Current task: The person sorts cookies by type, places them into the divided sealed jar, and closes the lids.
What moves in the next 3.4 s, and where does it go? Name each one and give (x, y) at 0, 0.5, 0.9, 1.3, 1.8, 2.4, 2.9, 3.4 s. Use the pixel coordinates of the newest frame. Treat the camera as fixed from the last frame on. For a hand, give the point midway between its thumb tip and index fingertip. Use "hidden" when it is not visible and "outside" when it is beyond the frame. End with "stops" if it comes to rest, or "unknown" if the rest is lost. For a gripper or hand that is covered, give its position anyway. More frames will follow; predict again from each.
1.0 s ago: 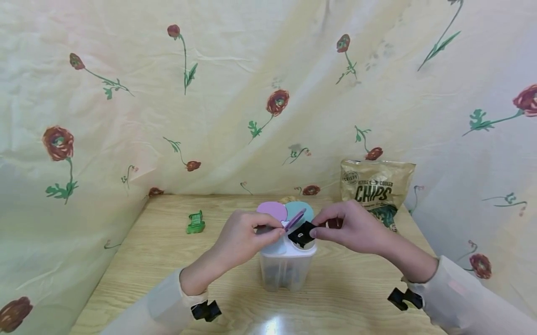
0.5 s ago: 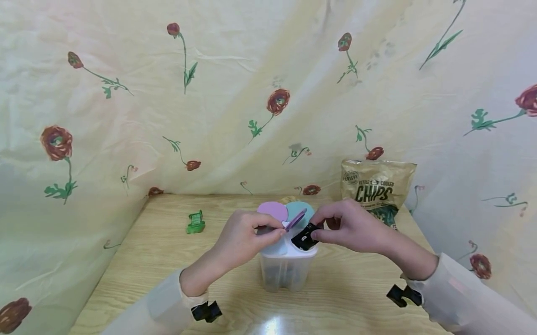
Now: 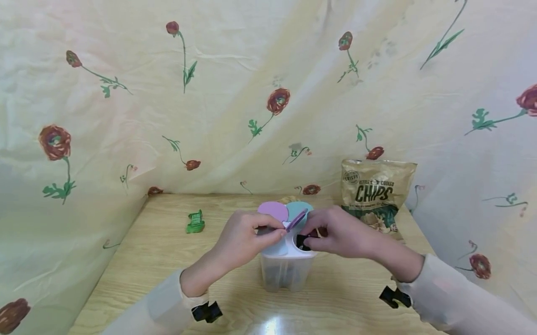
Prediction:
purple flip lid of the divided jar: (297, 220) (296, 220) (296, 220) (297, 222) (297, 224) (301, 236) (301, 241) (302, 241)
left hand: (293, 233) (293, 233) (293, 233) (294, 235) (281, 215) (275, 217) stops
right hand: (312, 241) (308, 244) (315, 233) (314, 210) (315, 218) (325, 239) (324, 244) (314, 237)

